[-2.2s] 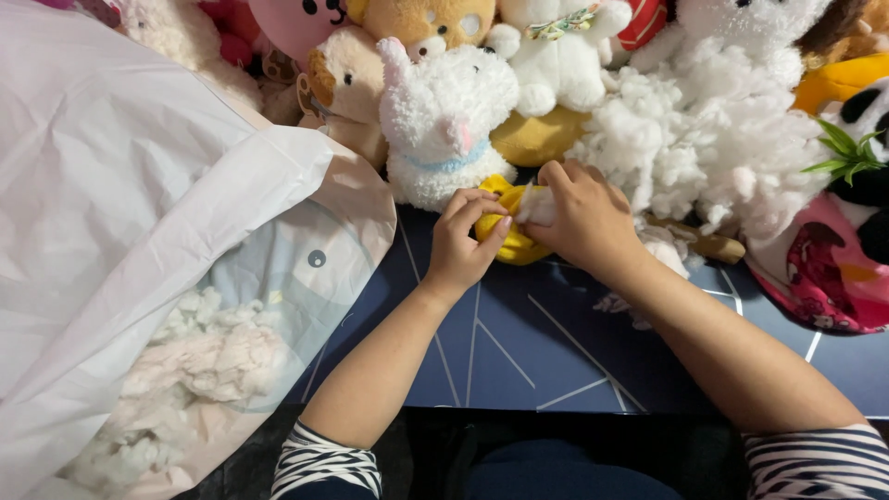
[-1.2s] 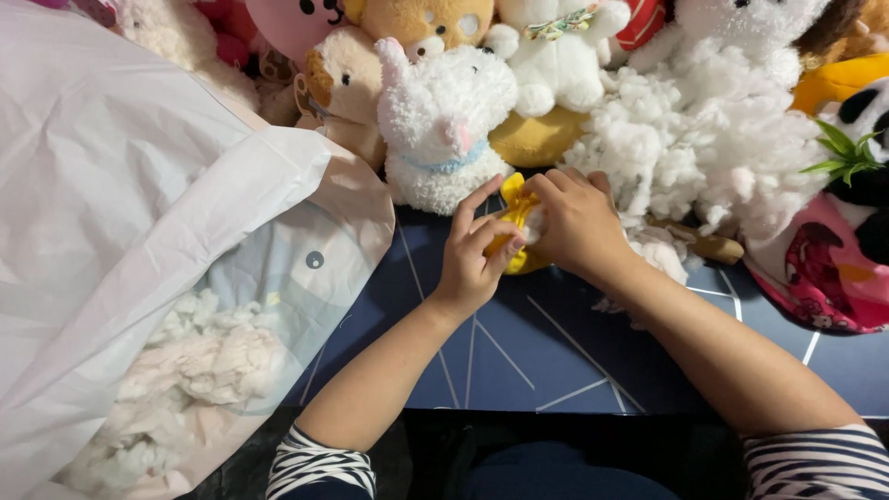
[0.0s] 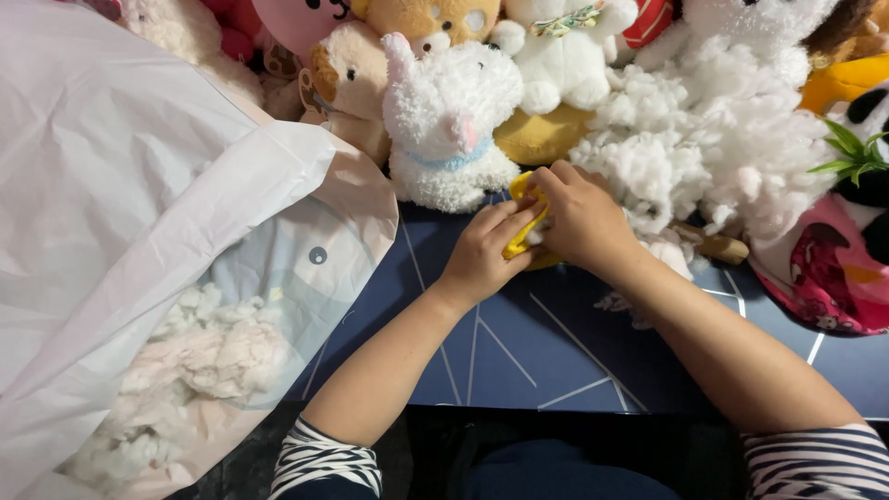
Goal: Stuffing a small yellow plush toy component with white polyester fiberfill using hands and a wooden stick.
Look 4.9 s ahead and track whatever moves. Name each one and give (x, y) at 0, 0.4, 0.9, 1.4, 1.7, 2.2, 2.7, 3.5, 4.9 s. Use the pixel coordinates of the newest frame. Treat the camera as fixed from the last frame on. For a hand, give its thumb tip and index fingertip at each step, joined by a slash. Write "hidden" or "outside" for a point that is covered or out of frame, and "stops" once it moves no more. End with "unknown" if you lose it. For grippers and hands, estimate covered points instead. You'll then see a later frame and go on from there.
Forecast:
small yellow plush piece: (526, 222) (518, 219) (514, 220) (519, 223) (526, 212) (515, 220) (511, 219) (508, 214) (516, 222)
small white fiberfill tuft: (538, 231) (525, 191) (526, 195) (519, 216) (526, 212) (523, 212) (502, 208) hidden hidden
left hand: (543, 247)/(543, 205) (525, 225)/(506, 172) (509, 216)/(505, 181) (505, 214)/(527, 192) (497, 216)/(516, 185) (496, 215)/(519, 194) (477, 206)/(499, 182) (467, 204)/(490, 179) (521, 252)/(521, 189)
right hand: (543, 222)/(536, 185) (535, 204)/(540, 185) (535, 207)/(541, 185) (525, 231)/(537, 230) (519, 207)/(526, 192) (495, 254)/(521, 223) (495, 262)/(508, 212) (504, 245)/(518, 226) (520, 269)/(532, 230)

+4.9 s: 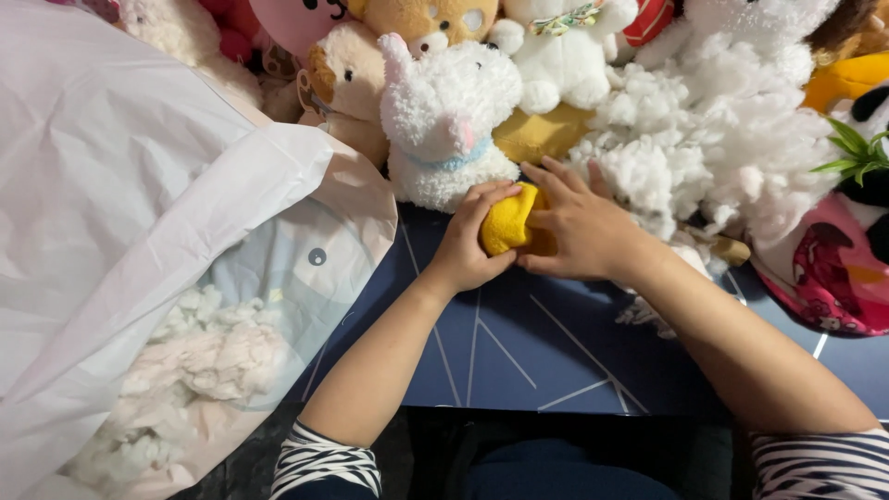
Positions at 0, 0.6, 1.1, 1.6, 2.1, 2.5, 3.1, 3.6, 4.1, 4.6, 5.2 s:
handful of white fiberfill: hidden (663, 102) (663, 102) (662, 110) (749, 80) (645, 143) (533, 204) (535, 211) (536, 204) (532, 216) (536, 219)
left hand: (520, 250)/(520, 187) (521, 234)/(496, 195) (525, 235)/(501, 197) (525, 236)/(500, 198) (528, 247)/(503, 200) (530, 246)/(501, 199) (504, 212)/(493, 192) (493, 203)/(495, 202) (494, 202)/(495, 208) (494, 205)/(497, 209) (506, 221)/(510, 223)
right hand: (519, 268)/(532, 228) (616, 180)/(619, 131) (632, 122)/(644, 73) (638, 118)/(661, 87) (757, 87)/(785, 26) (660, 125)/(654, 105) (518, 209)/(533, 189) (523, 216)/(527, 202) (533, 211)/(534, 183) (532, 204)/(520, 200) (530, 228)/(533, 190)

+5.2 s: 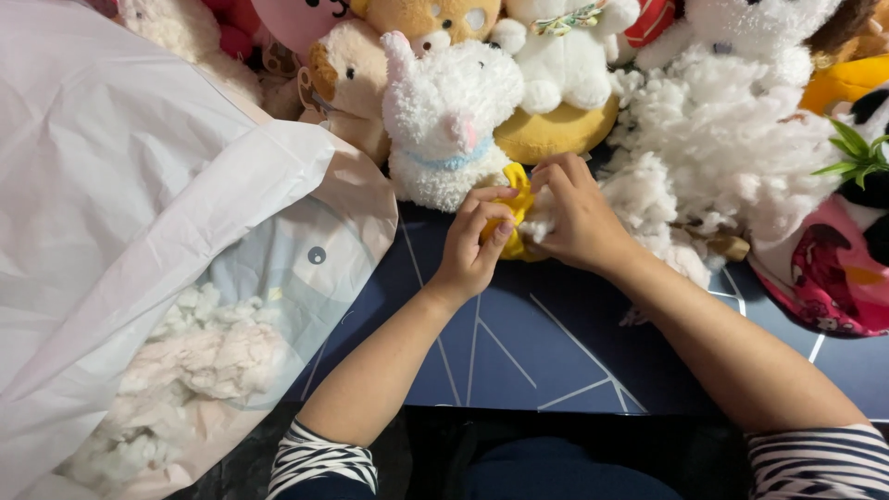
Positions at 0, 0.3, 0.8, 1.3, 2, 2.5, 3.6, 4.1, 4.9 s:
small yellow plush piece: (517, 215) (526, 213) (513, 212) (539, 217) (519, 217) (537, 208) (515, 204) (523, 209) (525, 203)
handful of white fiberfill: (539, 219) (547, 215) (532, 220) (554, 255) (521, 229) (551, 231) (519, 213) (536, 226) (536, 221)
left hand: (508, 222)/(511, 223) (519, 226)/(526, 230) (505, 209)/(504, 215) (544, 253)/(545, 259) (501, 217)/(509, 222) (530, 241)/(534, 241) (497, 213)/(499, 212) (521, 232)/(521, 232) (532, 237)/(510, 175)
right hand: (530, 229)/(534, 191) (550, 211)/(550, 178) (548, 210)/(537, 205) (540, 210)/(539, 178) (529, 230)/(526, 228) (555, 200)/(552, 180) (544, 194)/(537, 195) (533, 224)/(534, 223) (536, 212)/(542, 201)

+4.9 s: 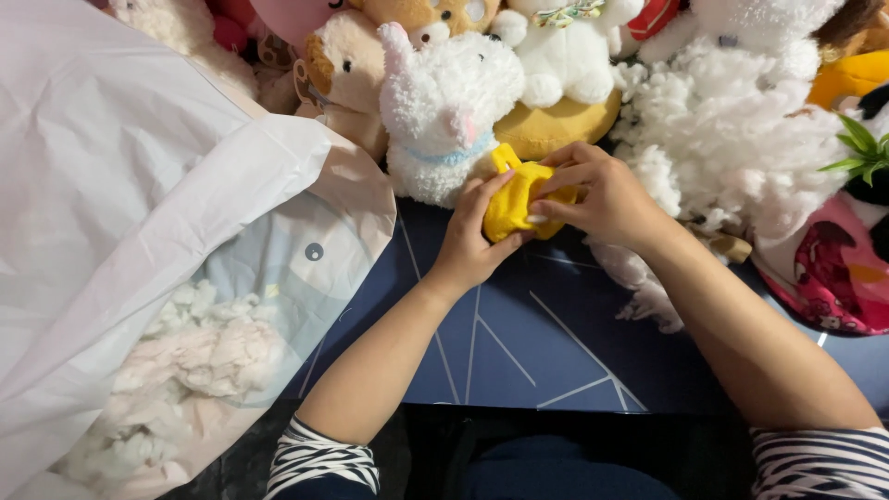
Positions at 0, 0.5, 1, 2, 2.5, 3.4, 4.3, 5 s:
small yellow plush piece: (525, 199) (522, 213) (527, 207) (521, 205) (518, 212) (516, 204) (524, 212) (531, 219)
wooden stick: (703, 240) (703, 240) (703, 240) (703, 240) (710, 260) (717, 344) (710, 170) (653, 208)
pinkish-white fiberfill clump: (642, 276) (642, 276) (642, 276) (642, 276) (642, 276) (595, 254) (607, 212) (607, 212)
left hand: (532, 234)/(510, 170) (547, 258)/(526, 175) (534, 238)/(510, 165) (523, 240)/(500, 186) (521, 242)/(500, 188) (521, 235)/(492, 178) (531, 254)/(507, 186) (527, 240)/(529, 190)
right hand: (536, 208)/(543, 197) (543, 208)/(541, 197) (545, 212)/(522, 213) (748, 281)/(752, 246) (716, 277)/(731, 245) (767, 344)/(819, 336) (787, 133)/(829, 114) (689, 189)/(745, 183)

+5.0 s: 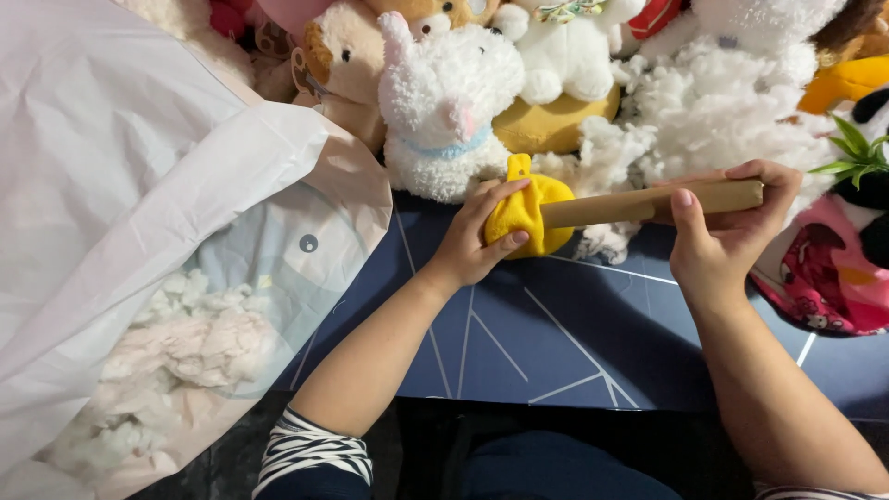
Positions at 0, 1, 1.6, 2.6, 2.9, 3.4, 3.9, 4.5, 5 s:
small yellow plush piece: (529, 214) (534, 218) (520, 223) (513, 202) (514, 192) (515, 191) (527, 188) (534, 192) (529, 202)
wooden stick: (653, 204) (603, 258) (601, 265) (607, 278) (584, 254) (577, 260) (565, 250) (624, 243) (635, 253)
left hand: (525, 235)/(528, 184) (526, 253)/(543, 196) (476, 185)/(508, 181) (466, 180)/(486, 167) (501, 198)/(490, 151) (509, 202)/(515, 173) (508, 205)/(524, 204) (551, 253)/(528, 173) (518, 244)/(522, 174)
right hand: (687, 187)/(743, 182) (577, 268)/(638, 257) (598, 282)/(651, 272) (595, 306)/(650, 306) (569, 278)/(619, 261) (566, 281)/(580, 270) (552, 262)/(559, 258) (613, 243)/(632, 238) (639, 248)/(653, 248)

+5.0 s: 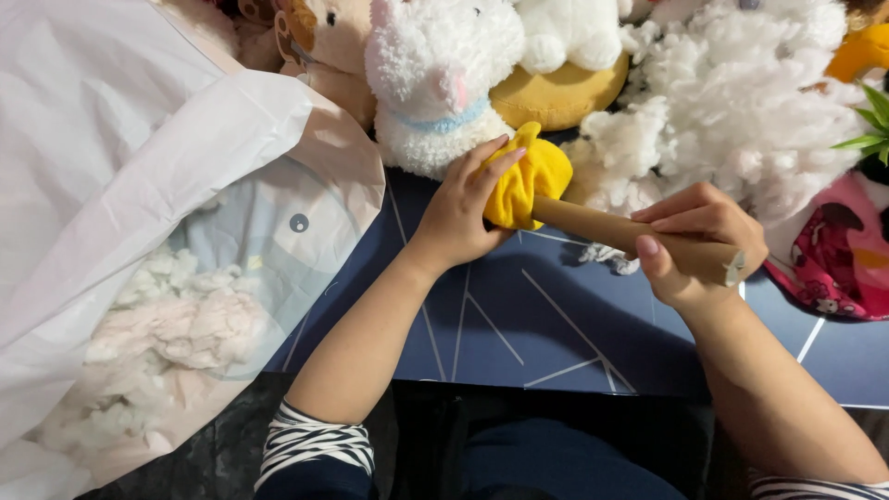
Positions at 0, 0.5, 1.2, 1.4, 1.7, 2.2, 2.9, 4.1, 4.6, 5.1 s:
wooden stick: (636, 237) (625, 256) (598, 233) (622, 256) (607, 270) (592, 253) (574, 239) (614, 245) (570, 246) (624, 237)
left hand: (515, 226)/(520, 152) (516, 214)/(519, 149) (510, 192)/(500, 137) (495, 184)/(493, 150) (490, 168)/(479, 189) (478, 167)/(479, 189) (532, 211)/(518, 222) (521, 228)/(496, 140) (526, 226)/(507, 144) (519, 219)/(505, 149)
right hand: (642, 232)/(657, 231) (623, 254)/(638, 250) (579, 223)/(585, 222) (612, 254)/(613, 251) (607, 294)/(617, 284) (604, 276)/(606, 260) (555, 239)/(560, 231) (632, 248)/(619, 232) (560, 244)/(553, 238) (634, 246)/(621, 229)

